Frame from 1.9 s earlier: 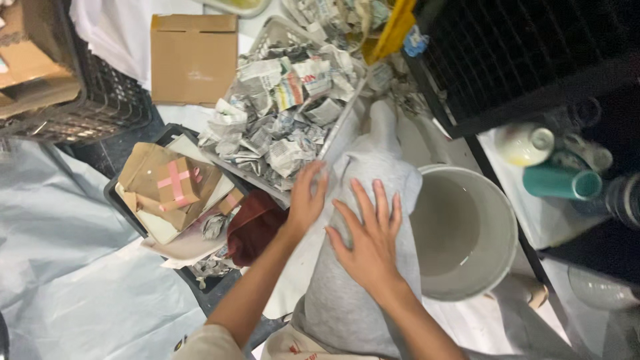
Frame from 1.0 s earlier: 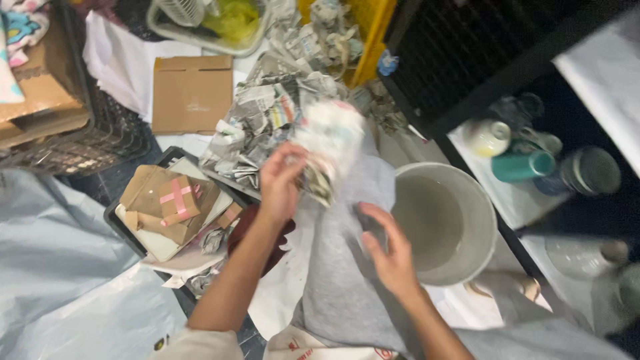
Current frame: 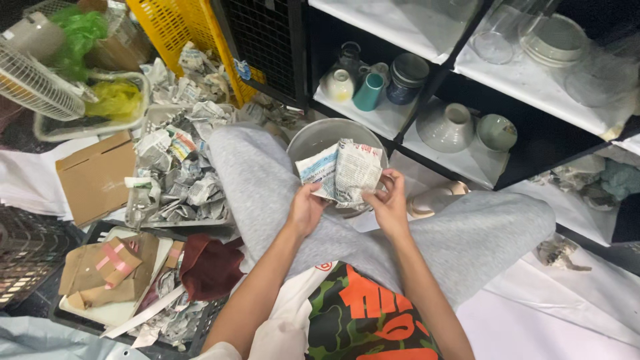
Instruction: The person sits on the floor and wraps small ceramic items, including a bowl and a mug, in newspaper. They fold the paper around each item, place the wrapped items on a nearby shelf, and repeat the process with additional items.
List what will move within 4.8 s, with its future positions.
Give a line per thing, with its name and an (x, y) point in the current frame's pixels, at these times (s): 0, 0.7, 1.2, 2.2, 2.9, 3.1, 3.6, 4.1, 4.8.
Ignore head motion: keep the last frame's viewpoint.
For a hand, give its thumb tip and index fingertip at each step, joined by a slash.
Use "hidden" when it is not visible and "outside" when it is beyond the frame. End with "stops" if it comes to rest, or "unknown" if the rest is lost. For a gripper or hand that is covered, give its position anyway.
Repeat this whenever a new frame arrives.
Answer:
newspaper sheet with blue and red headlines: (342, 174) (329, 144) (327, 166) (308, 177) (304, 225) (293, 221) (262, 229) (257, 237) (245, 236)
small patterned ceramic bowl: (496, 132) (496, 132) (496, 132) (496, 132) (496, 132) (495, 125) (491, 159) (361, 171) (265, 247)
left hand: (317, 182)/(326, 170) (284, 171)/(292, 160) (280, 182)/(263, 158) (291, 253)/(305, 227) (314, 319)/(339, 258) (329, 304)/(338, 261) (301, 303)/(318, 256) (329, 291)/(334, 254) (259, 329)/(275, 293)
right hand: (365, 194)/(382, 170) (379, 182)/(383, 176) (381, 187)/(380, 179) (390, 195)/(391, 173) (464, 150)/(479, 135) (466, 149)/(481, 133) (464, 167)/(473, 160) (373, 221)/(369, 197) (295, 279)/(292, 266)

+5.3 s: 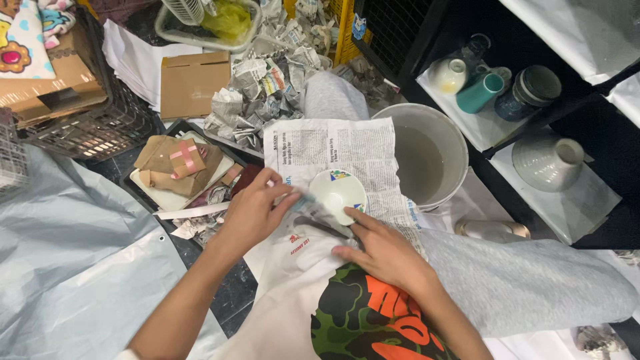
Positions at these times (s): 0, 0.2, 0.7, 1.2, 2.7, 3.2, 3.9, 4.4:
newspaper sheet with blue and red headlines: (335, 170) (332, 170) (336, 163) (331, 164) (324, 161) (323, 165) (376, 142) (378, 156)
small patterned ceramic bowl: (337, 196) (348, 192) (354, 188) (346, 190) (336, 175) hidden hidden hidden
left hand: (295, 198)/(292, 193) (314, 186)/(310, 183) (327, 194)/(328, 181) (332, 225)/(347, 216) (355, 220)/(351, 209) (358, 235)/(346, 213) (367, 193)/(365, 178) (367, 202)/(370, 185)
right hand: (339, 250)/(354, 235) (340, 236)/(356, 233) (351, 213)/(359, 210) (374, 233)/(383, 202) (369, 195)/(369, 183) (370, 195)/(372, 187) (381, 197)/(390, 187) (383, 194)/(387, 178)

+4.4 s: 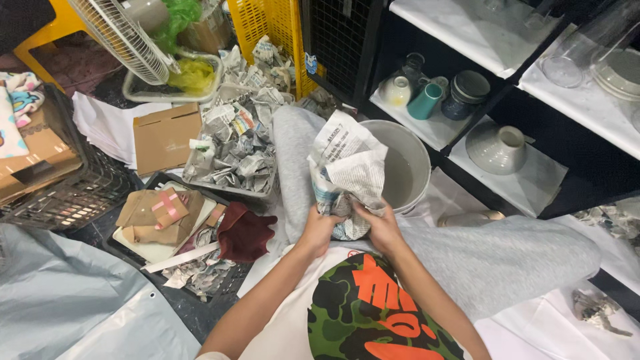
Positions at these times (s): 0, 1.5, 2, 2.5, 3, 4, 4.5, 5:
newspaper sheet with blue and red headlines: (346, 175) (342, 222) (349, 219) (364, 207) (376, 212) (514, 229) outside outside
left hand: (344, 218)/(344, 202) (323, 223)/(346, 206) (331, 250)/(341, 224) (352, 241)/(344, 221) (363, 193)/(356, 212) (423, 327)/(415, 278) (506, 284)/(459, 269) (571, 346)/(560, 304)
right hand: (357, 209)/(358, 194) (360, 228)/(342, 217) (352, 230)/(345, 214) (363, 203)/(355, 207) (382, 197)/(376, 216) (479, 272)/(454, 288) (542, 289)/(504, 279) (602, 319)/(555, 328)

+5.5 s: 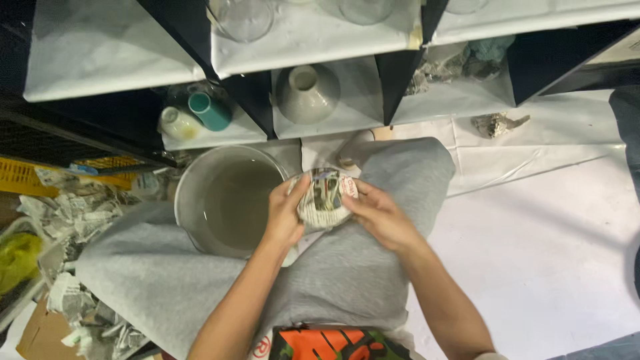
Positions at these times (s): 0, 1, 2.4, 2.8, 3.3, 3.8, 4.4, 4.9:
newspaper sheet with blue and red headlines: (324, 197) (358, 92) (347, 76) stops
small crumpled newspaper piece: (134, 294) (134, 294) (134, 294) (134, 294) (97, 301) (70, 275) (100, 262) (116, 298)
left hand: (307, 180)/(316, 179) (300, 183)/(310, 179) (79, 269)/(60, 260) (141, 281)/(119, 275) (97, 309)/(93, 308) (71, 302)/(19, 305) (88, 284)/(44, 277) (127, 320)/(99, 305)
right hand: (349, 195)/(334, 186) (359, 81)/(365, 74) (135, 266)/(117, 254) (66, 289)/(63, 280) (65, 289)/(60, 281) (91, 273)/(72, 256) (144, 264)/(121, 273) (108, 315)/(101, 314)

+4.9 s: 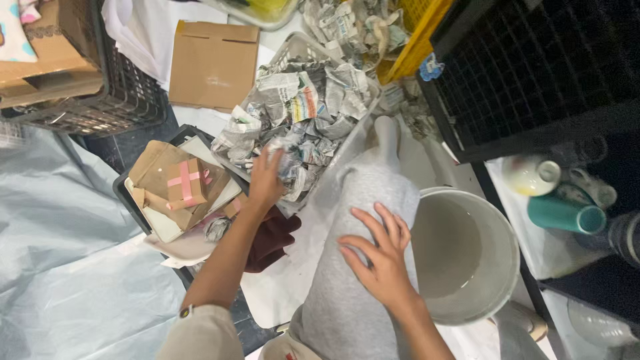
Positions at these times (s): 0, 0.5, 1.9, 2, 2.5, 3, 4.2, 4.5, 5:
newspaper sheet with portrait photo and blue box: hidden (330, 127) outside outside (473, 351) outside outside outside (465, 340)
left hand: (275, 183)/(281, 151) (322, 151)/(330, 137) (498, 357)/(521, 319) outside/(524, 338) (464, 338)/(478, 334) (472, 344)/(478, 322) (428, 314)/(417, 308) (415, 316)/(409, 298) (411, 310)/(417, 302)
right hand: (342, 253)/(341, 245) (347, 243)/(342, 234) outside/(507, 352) outside outside/(506, 358) outside/(503, 358) outside outside outside

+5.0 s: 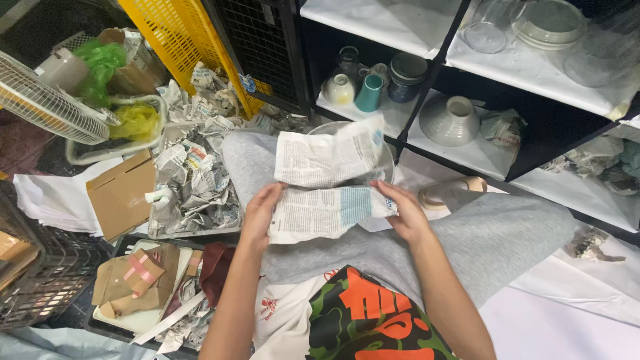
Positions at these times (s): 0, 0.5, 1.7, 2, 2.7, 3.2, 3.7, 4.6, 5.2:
newspaper sheet with portrait photo and blue box: (330, 185) (304, 189) (272, 198) (266, 210) (278, 191) (273, 195) (270, 194) (278, 193) (279, 192)
left hand: (279, 187)/(287, 185) (265, 229)/(256, 200) (275, 222)/(228, 199) (270, 223)/(238, 175) (302, 203)/(277, 173) (316, 228)/(304, 188) (307, 221)/(287, 180) (311, 220)/(280, 183) (306, 220)/(297, 199)
right hand: (385, 186)/(373, 183) (363, 203)/(360, 185) (331, 217)/(327, 196) (317, 231)/(314, 197) (324, 247)/(316, 212) (359, 221)/(357, 196) (375, 184)/(378, 169) (366, 100)/(374, 70) (367, 94)/(375, 71)

